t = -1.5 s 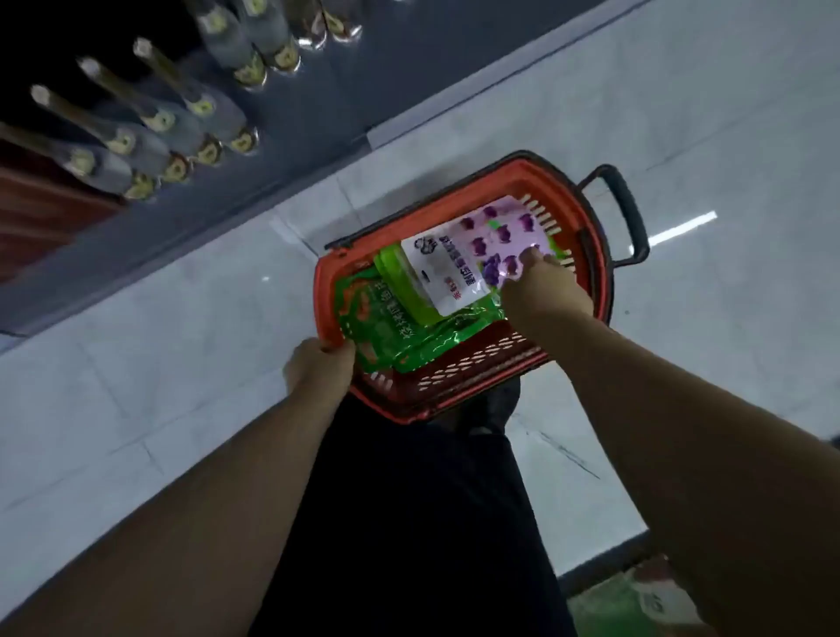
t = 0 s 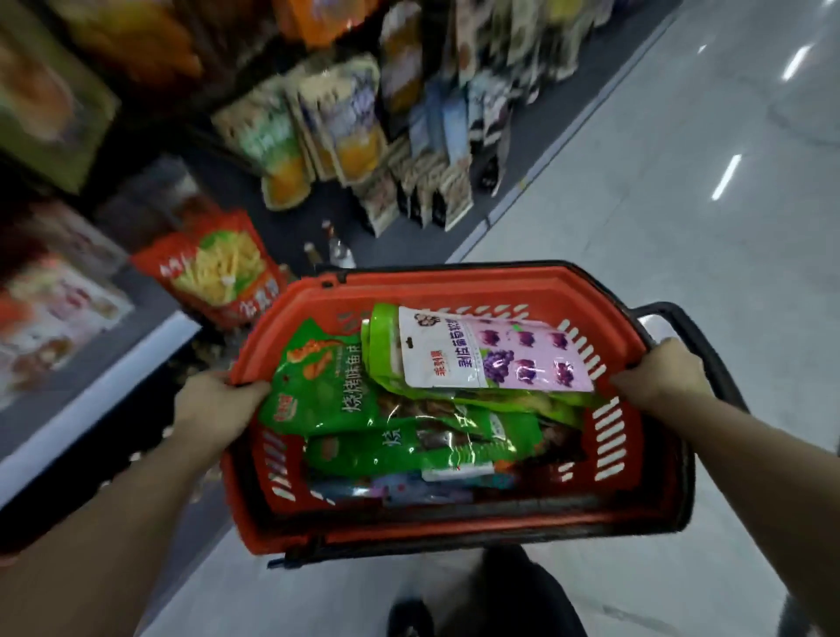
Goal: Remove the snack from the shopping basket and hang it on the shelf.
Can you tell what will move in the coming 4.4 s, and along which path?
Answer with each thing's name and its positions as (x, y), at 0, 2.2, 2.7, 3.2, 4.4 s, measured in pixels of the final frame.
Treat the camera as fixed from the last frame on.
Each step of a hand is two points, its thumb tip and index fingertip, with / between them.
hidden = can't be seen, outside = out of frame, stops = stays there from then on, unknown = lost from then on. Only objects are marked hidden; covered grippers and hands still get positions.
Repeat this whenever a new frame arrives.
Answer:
red shopping basket: (459, 410) outside outside outside outside
purple grape gummy pouch: (493, 352) outside outside outside outside
green bamboo shoot pouch: (466, 374) outside outside outside outside
right hand: (612, 378)/(638, 374) outside outside outside outside

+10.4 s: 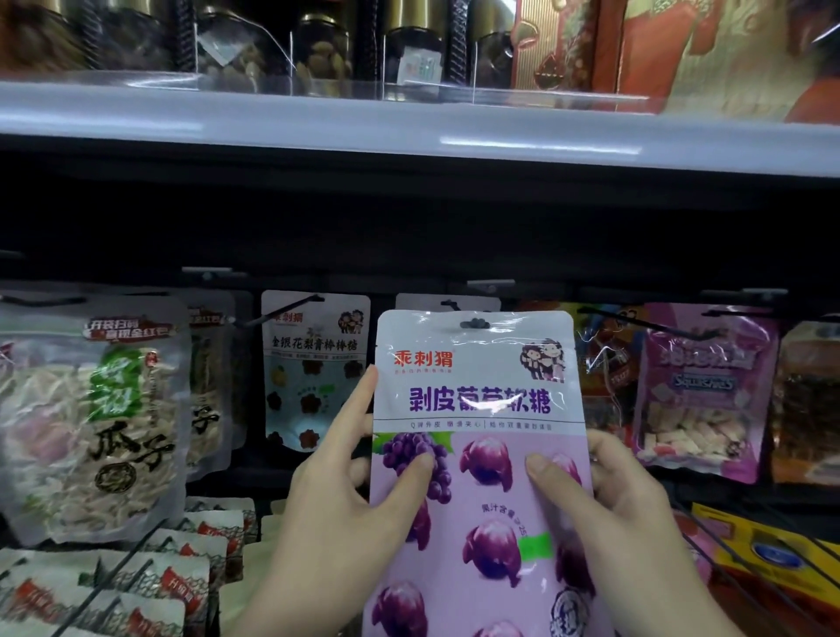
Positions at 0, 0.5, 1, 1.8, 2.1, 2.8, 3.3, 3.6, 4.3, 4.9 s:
purple grape gummy pouch: (479, 486) (465, 433) (456, 393) stops
left hand: (431, 464)/(381, 357) (429, 406)/(392, 337) (435, 431)/(411, 376) unknown
right hand: (525, 467)/(529, 442) (497, 410)/(502, 401) (525, 420)/(549, 391) unknown

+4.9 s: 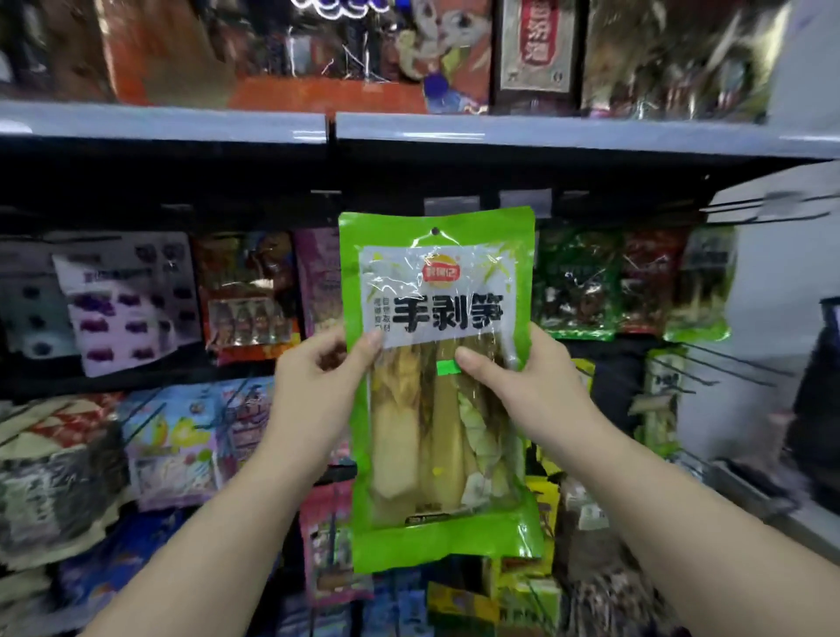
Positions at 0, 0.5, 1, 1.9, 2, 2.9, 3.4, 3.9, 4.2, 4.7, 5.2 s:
green bamboo shoot pouch: (442, 387) (663, 318) (765, 311) (838, 322) outside (827, 294) (745, 289) (763, 269) stops
left hand: (381, 331)/(380, 358) (622, 272)/(617, 293) (730, 269)/(704, 296) (805, 274)/(792, 296) (825, 269)/(787, 297) (780, 260)/(789, 272) (707, 262)/(695, 268) (726, 302)/(709, 304) (710, 466)/(687, 476) outside outside
right hand: (457, 351)/(464, 331) (673, 283)/(676, 274) (771, 284)/(775, 277) outside outside (830, 260)/(824, 272) (748, 263)/(745, 269) (759, 299)/(755, 295) (734, 441)/(703, 437) outside outside

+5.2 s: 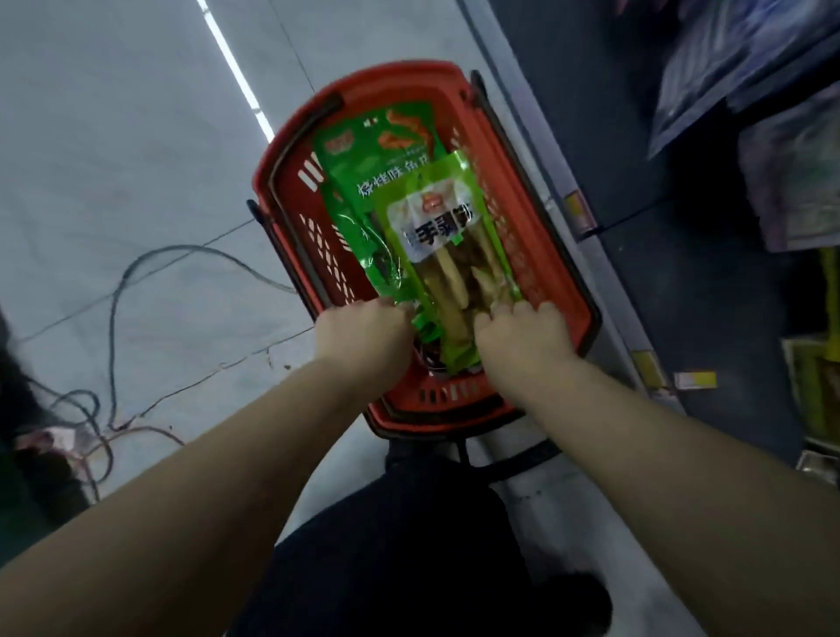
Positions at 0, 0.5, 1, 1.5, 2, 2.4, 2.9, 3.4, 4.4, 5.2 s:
green bamboo shoot pouch: (449, 256) (441, 254) (437, 265) (440, 181) hidden hidden hidden hidden hidden hidden
left hand: (406, 311)/(403, 313) (427, 278)/(412, 292) (425, 288)/(413, 292) (388, 235)/(388, 240) unknown
right hand: (497, 340)/(491, 315) (481, 267)/(496, 246) (465, 267)/(480, 255) (507, 211)/(509, 205) unknown

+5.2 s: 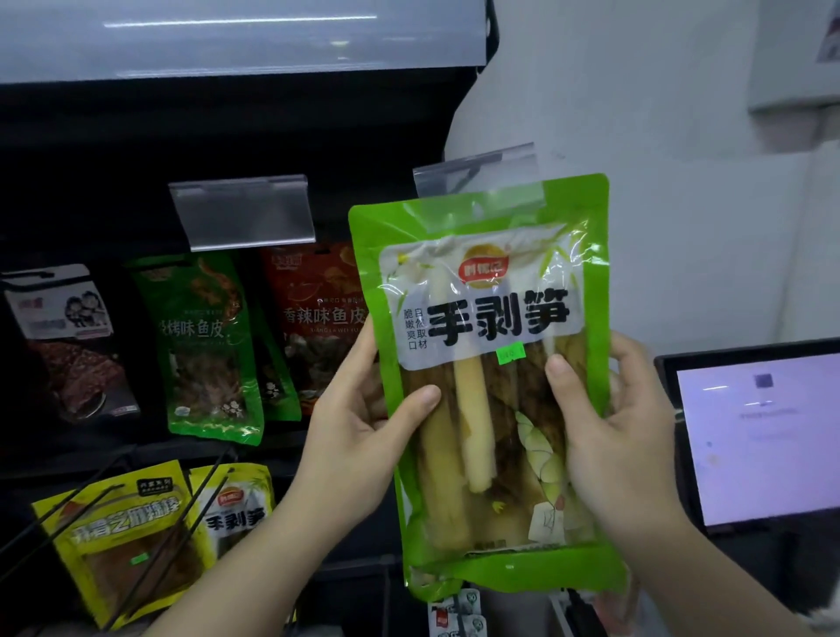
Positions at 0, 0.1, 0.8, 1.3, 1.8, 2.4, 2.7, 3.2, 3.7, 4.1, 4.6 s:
green bamboo shoot pouch: (492, 384) (492, 387) (490, 393) (494, 397) (486, 380) (486, 393) (476, 391) (452, 346) (456, 331) hidden hidden
left hand: (431, 392)/(404, 303) (436, 385)/(405, 293) (436, 374)/(409, 291) (452, 372)/(393, 219) (443, 376)/(401, 221) (438, 373)/(401, 231) (435, 358)/(405, 246) (426, 330)/(406, 246) (338, 388)/(332, 374) outside unknown
right hand: (554, 357)/(564, 341) (552, 349)/(563, 337) (540, 347)/(543, 336) (541, 341)/(576, 265) (521, 307)/(543, 226) (485, 277)/(512, 213) (476, 275)/(503, 217) (462, 283)/(475, 233) (444, 424)/(450, 409) outside outside

